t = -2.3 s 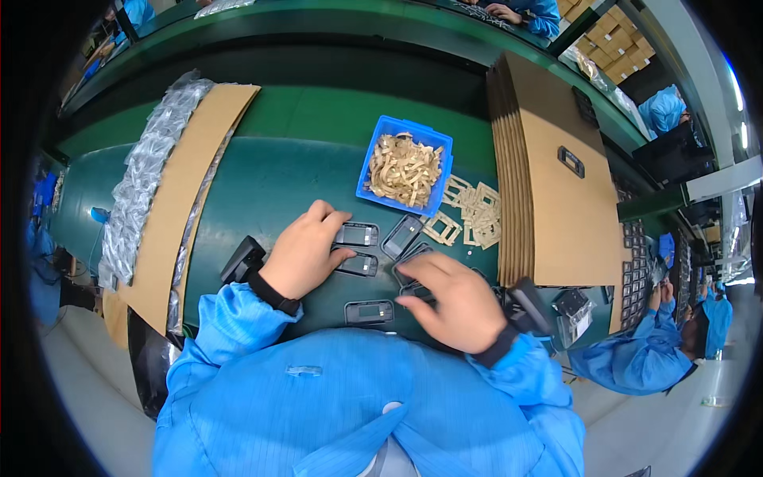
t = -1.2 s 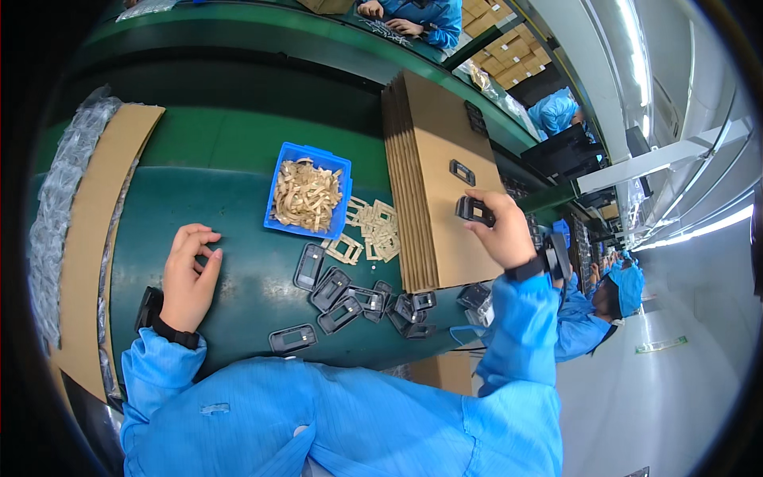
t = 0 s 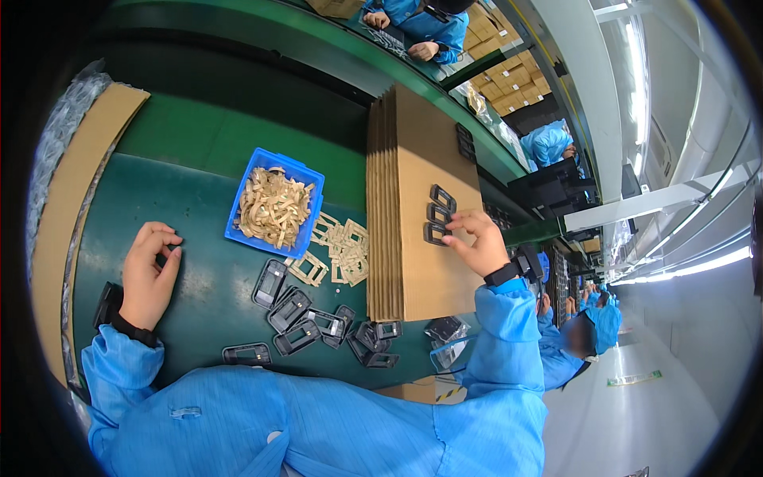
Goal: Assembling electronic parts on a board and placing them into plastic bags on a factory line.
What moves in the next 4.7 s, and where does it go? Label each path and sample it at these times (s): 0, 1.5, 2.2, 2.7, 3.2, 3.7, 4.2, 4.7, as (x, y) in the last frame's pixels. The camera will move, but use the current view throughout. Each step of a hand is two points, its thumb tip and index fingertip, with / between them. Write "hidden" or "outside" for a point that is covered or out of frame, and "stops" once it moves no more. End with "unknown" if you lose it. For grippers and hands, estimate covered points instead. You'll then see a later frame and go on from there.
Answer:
pair of black phone casings: (439, 227) (450, 137) (451, 138) (453, 137) (450, 134) (450, 134) hidden hidden
black phone casing: (444, 199) (446, 122) (448, 122) (450, 121) (448, 121) (448, 121) hidden hidden
right hand: (448, 243)/(451, 232) (458, 143)/(451, 135) (464, 143)/(450, 132) (466, 139)/(452, 127) (496, 276)/(484, 256) (434, 326)/(441, 301) (392, 359)/(394, 345) (384, 353)/(386, 348)

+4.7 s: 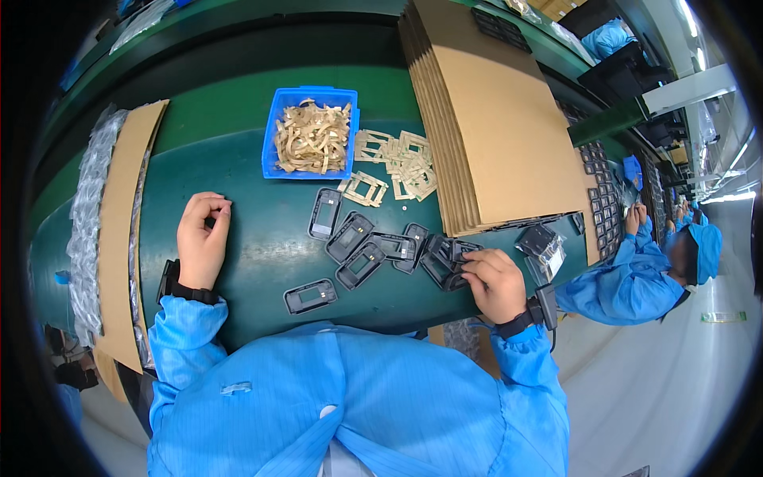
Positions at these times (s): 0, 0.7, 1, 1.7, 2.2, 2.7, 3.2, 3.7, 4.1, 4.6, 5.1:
stack of black phone casings: (453, 261) (468, 257) (469, 263) (469, 267) (477, 261) (473, 262) (448, 266) (460, 261) (476, 259) (444, 272) (445, 277)
right hand: (468, 275)/(470, 269) (478, 272)/(485, 239) (479, 288)/(482, 243) (487, 292)/(479, 266) (478, 280)/(484, 243) (474, 275)/(476, 246) (446, 278)/(453, 250) (459, 275)/(471, 252) (475, 273)/(485, 254) (440, 289)/(455, 264) (446, 289)/(458, 271)

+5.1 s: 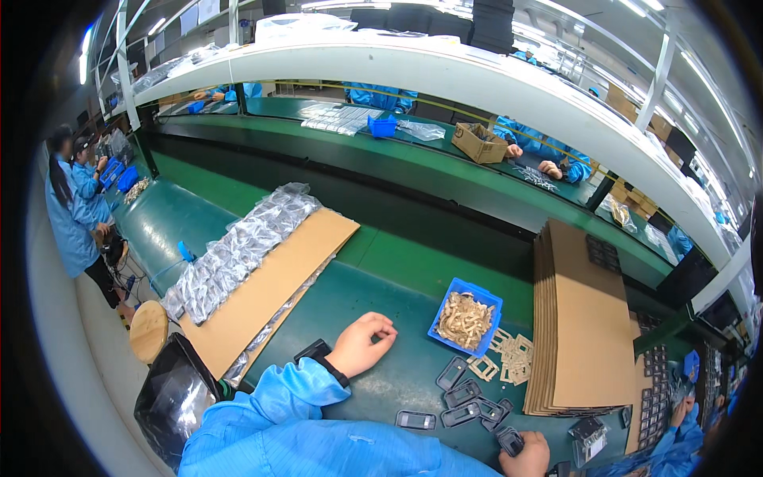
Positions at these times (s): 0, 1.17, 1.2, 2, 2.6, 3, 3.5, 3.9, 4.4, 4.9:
stack of black phone casings: (510, 441) (596, 233) (593, 233) (592, 235) (595, 244) (598, 254) (603, 286) (602, 295) (593, 305) (594, 305)
left hand: (391, 338)/(393, 335) (432, 280)/(434, 281) stops
right hand: (507, 450)/(521, 440) (591, 242)/(591, 227) (592, 241)/(591, 227) (585, 247)/(583, 230) (587, 257)/(587, 236) (591, 266)/(590, 244) (598, 294)/(603, 275) (600, 315)/(604, 288) (596, 307)/(591, 288) (596, 307)/(592, 287)

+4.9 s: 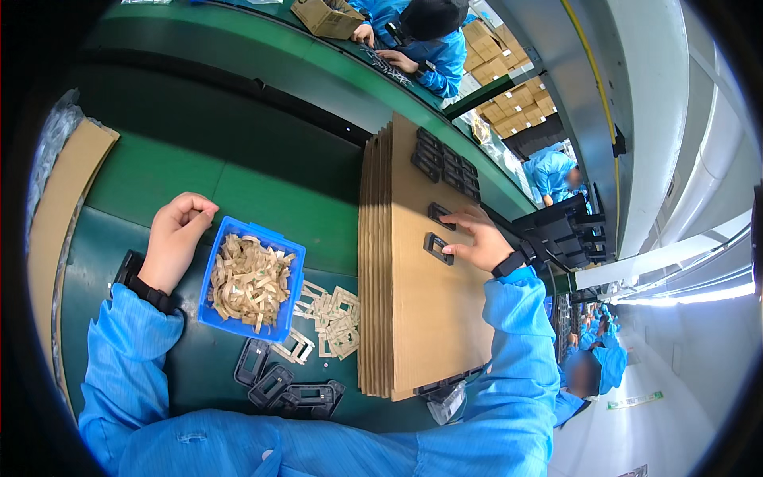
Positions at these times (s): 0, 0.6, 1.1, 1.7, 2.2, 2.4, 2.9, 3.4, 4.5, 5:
stack of black phone casings: (440, 234) (469, 222) (475, 216) hidden hidden hidden (465, 213) hidden (476, 212) (478, 214)
right hand: (448, 248)/(445, 221) (472, 227)/(473, 221) (480, 220)/(478, 215) (449, 182)/(450, 174) (439, 180)/(438, 172) (443, 176)/(443, 167) (503, 158)/(481, 171) (483, 150)/(476, 164) (505, 180)/(476, 197) (512, 180)/(487, 193)

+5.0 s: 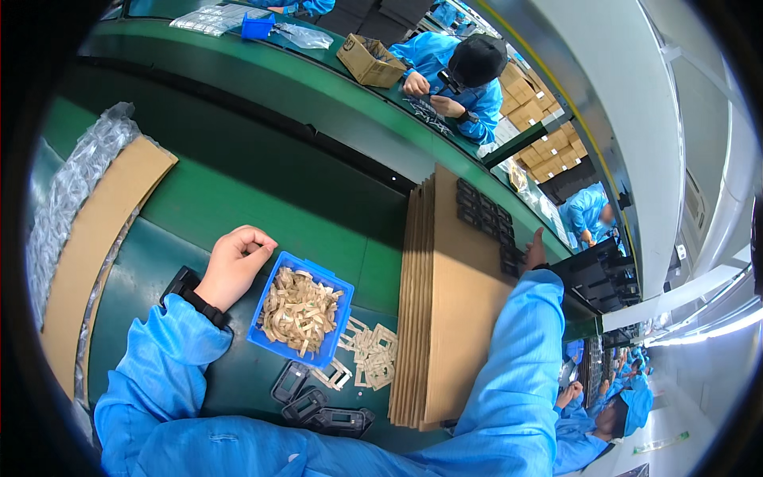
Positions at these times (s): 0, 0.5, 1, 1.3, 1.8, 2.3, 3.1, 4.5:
stack of cardboard sheets: (453, 298) (453, 298) (453, 298) (448, 300) (446, 306) (445, 315) (457, 317) (457, 317)
left hand: (267, 249)/(271, 249) (259, 232)/(264, 232) (421, 428)/(440, 379) (425, 416)/(419, 355) (416, 405)/(414, 352) (417, 425)/(415, 368) (235, 379)/(239, 372) (285, 391)/(289, 376)
right hand: (544, 226)/(521, 240) (556, 311)/(556, 295) (522, 374)/(523, 367) (516, 373)/(511, 366) (520, 377)/(507, 369) (518, 382)/(504, 377) (421, 472)/(423, 472) (353, 429)/(343, 409)

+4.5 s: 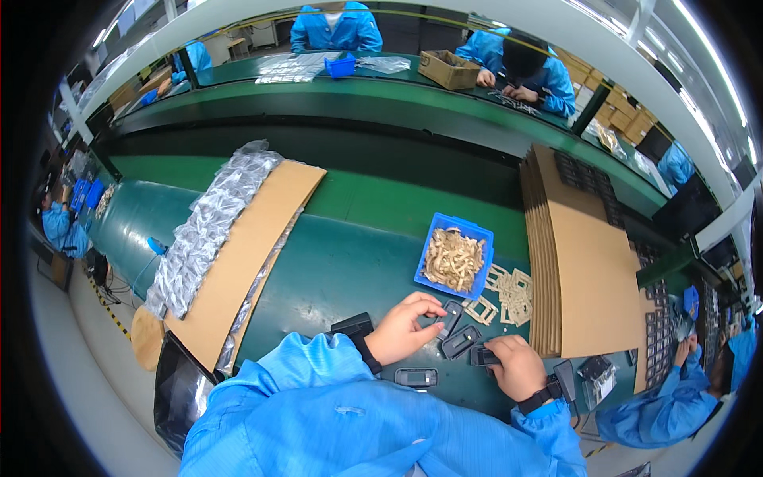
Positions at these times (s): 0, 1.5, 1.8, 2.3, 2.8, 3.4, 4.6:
bunch of black phone casings: (484, 357) (425, 382) (515, 381) (646, 264) (624, 236) (631, 240) (630, 271)
left hand: (441, 329)/(445, 315) (449, 327)/(454, 318) (419, 287)/(419, 279) (371, 261)/(373, 259) stops
right hand: (497, 368)/(489, 346) (438, 397)/(431, 372) (518, 398)/(519, 365) (645, 279)/(649, 263) (627, 246)/(624, 232) (631, 255)/(631, 236) (631, 297)/(633, 269)

